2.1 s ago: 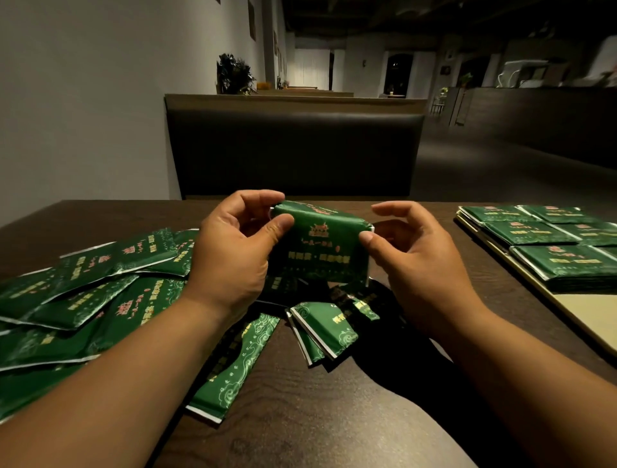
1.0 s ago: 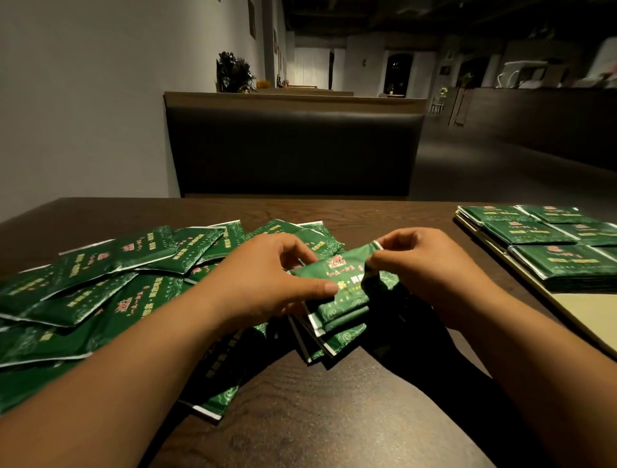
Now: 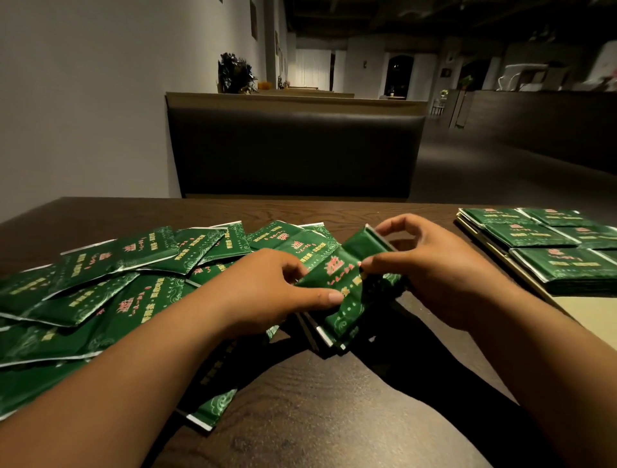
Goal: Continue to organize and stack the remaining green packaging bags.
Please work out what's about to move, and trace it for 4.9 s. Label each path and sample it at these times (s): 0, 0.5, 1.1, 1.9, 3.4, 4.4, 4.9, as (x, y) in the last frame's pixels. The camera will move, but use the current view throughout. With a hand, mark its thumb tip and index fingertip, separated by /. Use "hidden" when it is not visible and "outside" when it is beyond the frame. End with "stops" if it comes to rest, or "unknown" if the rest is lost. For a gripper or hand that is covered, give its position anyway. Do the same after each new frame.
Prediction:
green packaging bag: (347, 285) (351, 281) (347, 279) (346, 271) (454, 271) outside (595, 300)
left hand: (344, 295)/(317, 295) (337, 281)/(322, 256) (335, 285)/(325, 249) (333, 288)/(323, 260) (436, 271)/(421, 257) (572, 299)/(564, 288) (591, 314)/(570, 283)
right hand: (363, 272)/(371, 237) (375, 286)/(368, 259) (367, 292)/(363, 257) (368, 287)/(366, 265) (508, 276)/(503, 256) outside outside

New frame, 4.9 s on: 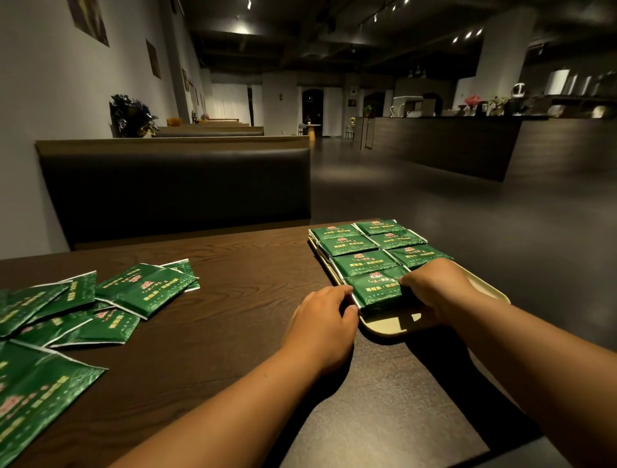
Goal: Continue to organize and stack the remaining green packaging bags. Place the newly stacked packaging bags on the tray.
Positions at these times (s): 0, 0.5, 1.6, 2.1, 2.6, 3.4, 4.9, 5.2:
green packaging bag: (147, 288) (147, 288) (149, 282) (156, 310) (153, 301) (149, 302) (135, 374) (135, 374)
green packaging bag: (183, 270) (183, 270) (183, 270) (183, 270) (183, 270) (183, 270) (168, 305) (156, 289)
left hand: (352, 300)/(350, 279) (327, 293)/(332, 278) (150, 295)/(138, 271) (161, 313)/(134, 284) (139, 283)/(128, 258) (141, 277)/(142, 282) (137, 296)/(129, 264) (121, 282)/(122, 250)
right hand: (405, 290)/(410, 293) (376, 256)/(392, 256) (193, 276)/(200, 285) (197, 294)/(205, 287) (183, 289)/(198, 272) (194, 282)/(192, 272) (179, 305)/(194, 286) (179, 285)/(194, 258)

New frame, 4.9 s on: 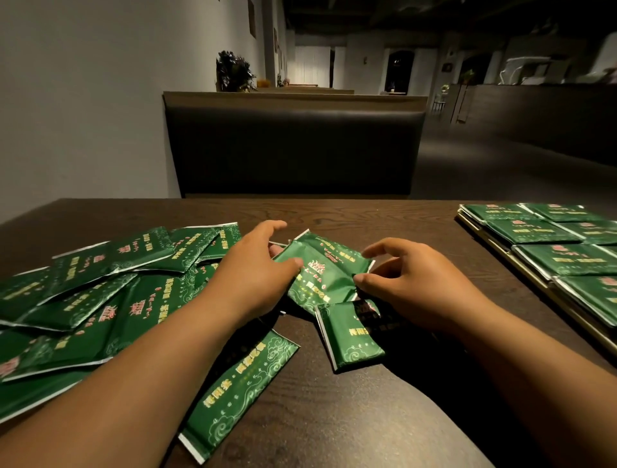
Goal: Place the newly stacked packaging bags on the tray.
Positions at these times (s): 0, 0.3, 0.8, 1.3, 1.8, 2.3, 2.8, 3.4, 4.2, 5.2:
green packaging bag: (323, 271) (322, 252) (335, 240) (360, 296) (354, 320) (352, 325) (353, 327) (383, 347) (383, 347) (376, 313)
green packaging bag: hidden hidden (287, 285) (281, 274) (291, 275) (304, 286) (296, 280) (324, 254) (369, 239) (399, 340)
left hand: (301, 257)/(290, 219) (292, 238)/(297, 201) (303, 229)/(303, 234) (285, 268)/(263, 251) (314, 275)/(272, 244) (304, 271)/(269, 240) (301, 267)/(271, 229) (314, 221)/(309, 197) (353, 256)/(353, 248) (387, 351)/(343, 335)
right hand: (351, 275)/(359, 254) (358, 252)/(366, 222) (370, 237)/(376, 220) (381, 277)/(377, 248) (373, 285)/(377, 271) (364, 301)/(366, 291) (363, 302)/(368, 290) (359, 236)/(364, 211) (412, 200)/(420, 192) (391, 316)/(394, 285)

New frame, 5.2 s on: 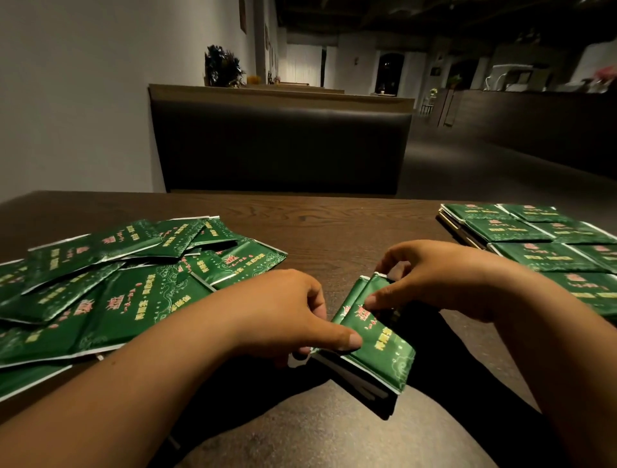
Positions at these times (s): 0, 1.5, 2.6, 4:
green packaging bag: (376, 333) (338, 263) (571, 295) outside
left hand: (363, 342)/(322, 328) (320, 280)/(310, 261) (484, 266)/(468, 254) (590, 300)/(552, 272)
right hand: (368, 309)/(373, 280) (354, 282)/(358, 256) (554, 275)/(546, 254) outside

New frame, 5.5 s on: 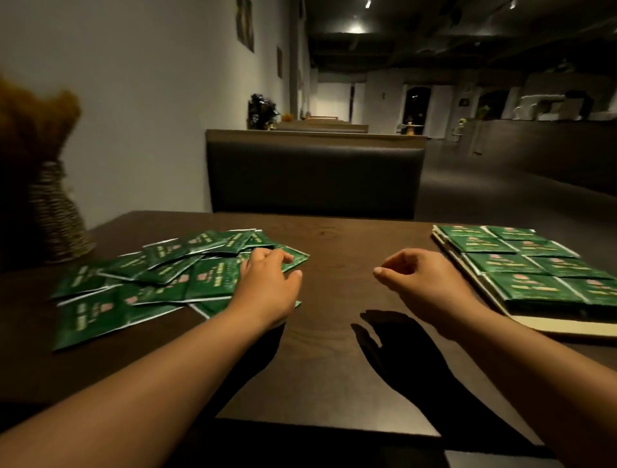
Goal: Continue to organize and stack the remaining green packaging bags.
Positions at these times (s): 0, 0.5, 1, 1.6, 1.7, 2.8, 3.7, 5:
green packaging bag: (217, 307) (297, 290) (303, 281) (299, 275) (298, 274) (296, 249) (324, 265) hidden
green packaging bag: (290, 258) (290, 258) (290, 258) (290, 258) (290, 258) hidden (288, 255) (307, 281)
left hand: (297, 268)/(291, 257) (304, 286)/(286, 256) (313, 276)/(299, 251) (308, 271)/(296, 250) (308, 271)/(296, 251) (304, 257)/(303, 246) (291, 265)/(288, 249) (309, 282)/(290, 253)
right hand: (372, 268)/(378, 267) (331, 260)/(335, 264) (326, 258)/(332, 246) (324, 262)/(330, 248) (323, 261)/(328, 247) (348, 232)/(354, 220) (348, 267)/(362, 249) (330, 267)/(333, 254)

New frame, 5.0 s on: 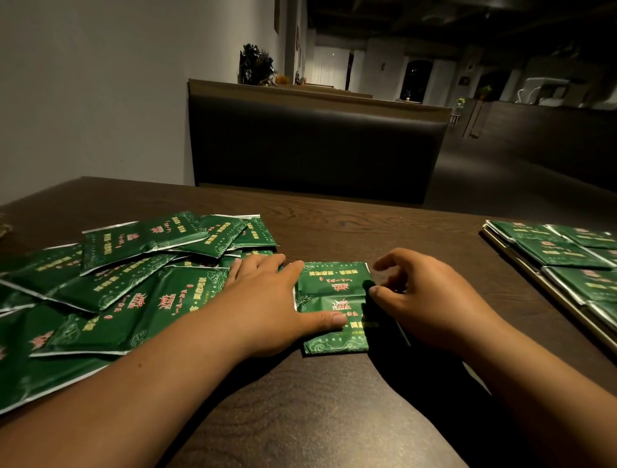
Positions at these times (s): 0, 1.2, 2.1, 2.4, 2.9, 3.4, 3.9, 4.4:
green packaging bag: (333, 305) (401, 251) (360, 299) (342, 294) (339, 294) (372, 296) (379, 297) (379, 302)
green packaging bag: (145, 309) (145, 309) (145, 309) (145, 309) (185, 291) (309, 304) (295, 321) (322, 256)
left hand: (346, 316)/(305, 256) (350, 265)/(335, 250) (330, 299)/(344, 276) (291, 278)/(320, 261) (293, 267)/(315, 242) (321, 300)/(315, 254) (319, 276)/(287, 286) (295, 219)/(276, 187)
right hand: (369, 285)/(371, 263) (421, 240)/(417, 231) (372, 281)/(399, 269) (357, 274)/(385, 278) (344, 304)/(357, 294) (384, 295)/(404, 300) (389, 296)/(407, 296) (363, 257)/(373, 222)

